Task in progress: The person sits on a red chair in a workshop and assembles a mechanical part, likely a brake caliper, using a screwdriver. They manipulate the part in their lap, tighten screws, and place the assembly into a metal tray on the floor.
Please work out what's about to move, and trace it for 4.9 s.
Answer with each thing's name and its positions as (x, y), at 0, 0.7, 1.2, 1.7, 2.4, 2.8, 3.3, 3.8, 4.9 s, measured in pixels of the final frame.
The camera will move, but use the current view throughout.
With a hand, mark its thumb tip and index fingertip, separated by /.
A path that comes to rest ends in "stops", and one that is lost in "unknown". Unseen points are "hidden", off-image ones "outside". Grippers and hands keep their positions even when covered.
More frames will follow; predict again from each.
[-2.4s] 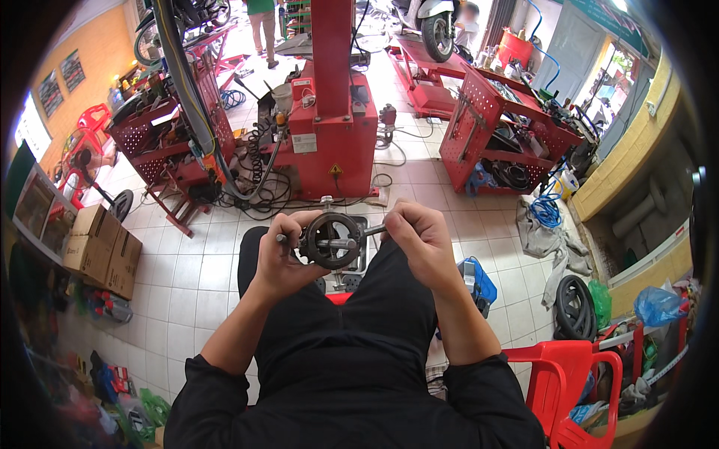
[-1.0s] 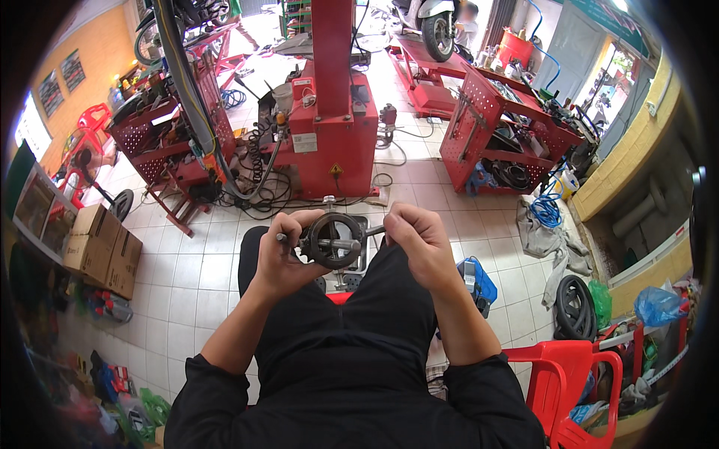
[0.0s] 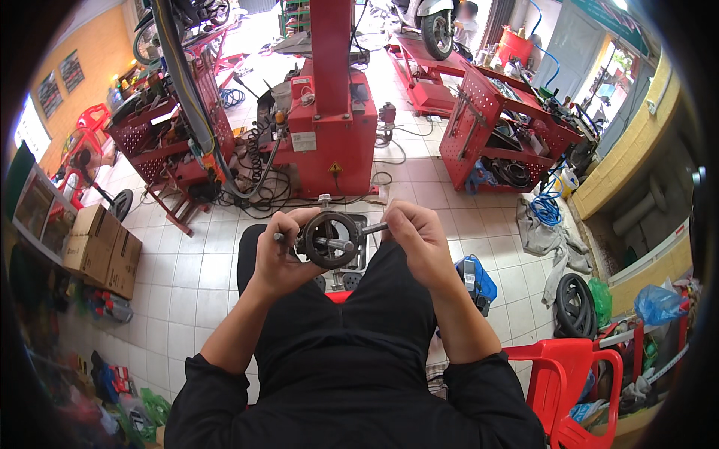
long steel bolt: (280, 238) (283, 239) (284, 238) (282, 240) (286, 239) (286, 238) (292, 233) stops
long steel bolt: hidden hidden hidden hidden hidden hidden (338, 260) (323, 250) (330, 254)
left hand: (338, 267)/(300, 231) (338, 266)/(302, 232) (338, 268)/(302, 232) (339, 269)/(304, 232) (338, 268)/(304, 232) (338, 272)/(307, 232) (347, 277)/(314, 236) (345, 272)/(315, 229) (348, 272)/(316, 231)
right hand: (382, 225)/(379, 225) (386, 222)/(386, 232) (391, 213)/(385, 232) (392, 217)/(388, 235) (397, 209)/(389, 235) (393, 225)/(390, 231) (393, 215)/(399, 227) (386, 216)/(387, 211) (398, 203)/(392, 229)

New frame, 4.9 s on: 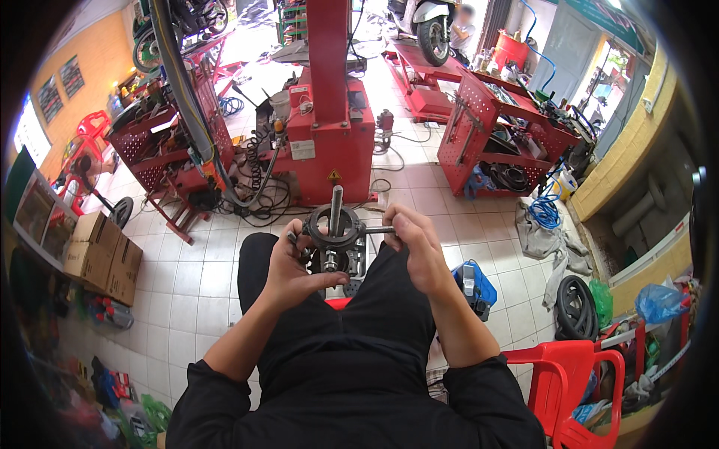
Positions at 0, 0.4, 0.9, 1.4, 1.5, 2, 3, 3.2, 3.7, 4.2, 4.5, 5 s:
cylindrical metal assembly with shaft: (333, 240) (327, 236) (337, 239) (337, 238) (338, 239) (340, 239) (339, 237) (339, 238) (340, 239) (340, 238) (341, 238) (333, 222)
long steel bolt: (293, 238) (290, 235) (302, 239) (302, 237) (302, 237) (303, 238) (307, 234) (304, 233) (305, 234) (309, 232) (307, 232) (304, 219)
long steel bolt: (380, 230) (374, 223) (381, 226) (378, 226) (376, 225) (378, 228) (385, 226) (378, 224) (382, 224) (393, 222) (390, 222) (384, 204)
long steel bolt: (330, 260) (323, 250) (332, 248) (332, 244) (335, 244) (337, 248) (326, 223) (332, 230) (334, 231) (332, 213) (335, 219) (325, 196)
left hand: (348, 278)/(317, 238) (345, 274)/(314, 236) (352, 277)/(319, 243) (354, 277)/(317, 244) (353, 276)/(316, 244) (354, 276)/(316, 243) (345, 270)/(322, 242) (348, 271)/(316, 244) (348, 271)/(315, 243) (344, 262)/(319, 244) (346, 261)/(316, 242) (336, 236)/(329, 223)
right hand: (397, 210)/(391, 236) (386, 220)/(385, 220) (391, 211)/(382, 236) (383, 213)/(369, 228) (380, 215)/(366, 227) (379, 214)/(369, 230) (372, 232)/(377, 224) (378, 219)/(376, 233) (378, 223)/(381, 223) (378, 218)/(385, 217) (378, 217)/(384, 227) (390, 188)/(379, 204)

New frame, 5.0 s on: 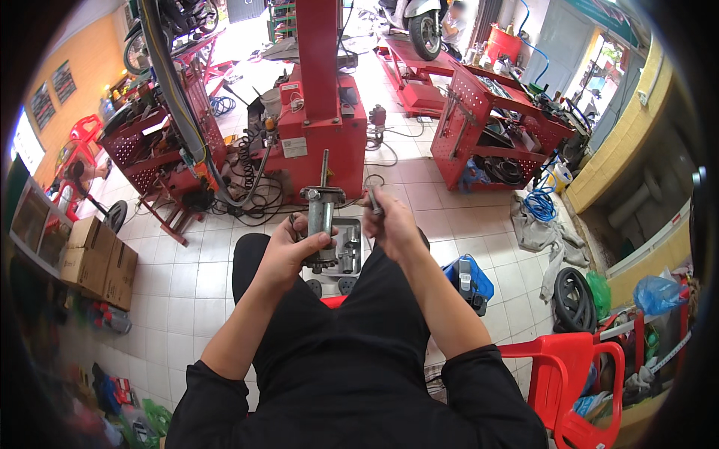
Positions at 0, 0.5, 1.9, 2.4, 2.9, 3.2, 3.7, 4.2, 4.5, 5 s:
cylindrical metal assembly with shaft: (321, 221) (326, 180) (338, 207) (354, 204) (356, 208) (353, 207) (353, 207) (350, 207) (343, 211) (332, 201)
long steel bolt: (292, 220) (305, 183) (326, 228) (326, 255) hidden hidden hidden hidden hidden hidden
long steel bolt: (374, 201) (353, 190) hidden hidden hidden hidden hidden hidden hidden hidden
long steel bolt: (312, 195) hidden hidden hidden (367, 198) (366, 197) (366, 197) (359, 197) (343, 202) (318, 198)
left hand: (325, 236)/(318, 222) (330, 185)/(319, 186) (318, 214)/(333, 211) (328, 244)/(329, 250) (329, 275)/(328, 277) (330, 275)/(329, 275) (330, 275)/(329, 273) (328, 249)/(324, 252) (324, 181)/(326, 194) (322, 201)/(316, 195)
right hand: (379, 185)/(368, 202) (346, 193)/(343, 193) (346, 192)/(323, 205) (363, 196)/(343, 203) (364, 202)/(345, 209) (363, 201)/(343, 208) (363, 200)/(342, 208) (358, 202)/(339, 207) (352, 202)/(337, 211) (342, 196)/(339, 202)

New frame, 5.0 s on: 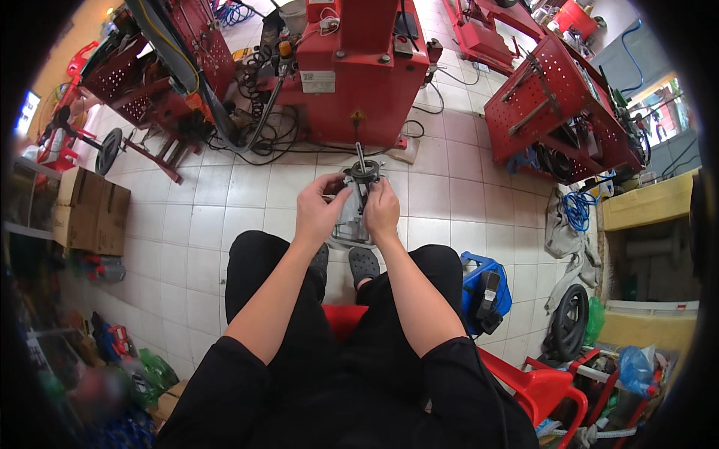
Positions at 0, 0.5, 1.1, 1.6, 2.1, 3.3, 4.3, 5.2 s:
left hand: (349, 191)/(342, 178) (347, 184)/(343, 179) (344, 178)/(344, 184) (340, 175)/(346, 189) (345, 181)/(344, 173) (341, 176)/(347, 192) (341, 178)/(340, 171) (341, 180)/(343, 179)
right hand: (377, 181)/(371, 183) (378, 177)/(376, 184) (377, 178)/(375, 180) (381, 180)/(384, 173) stops

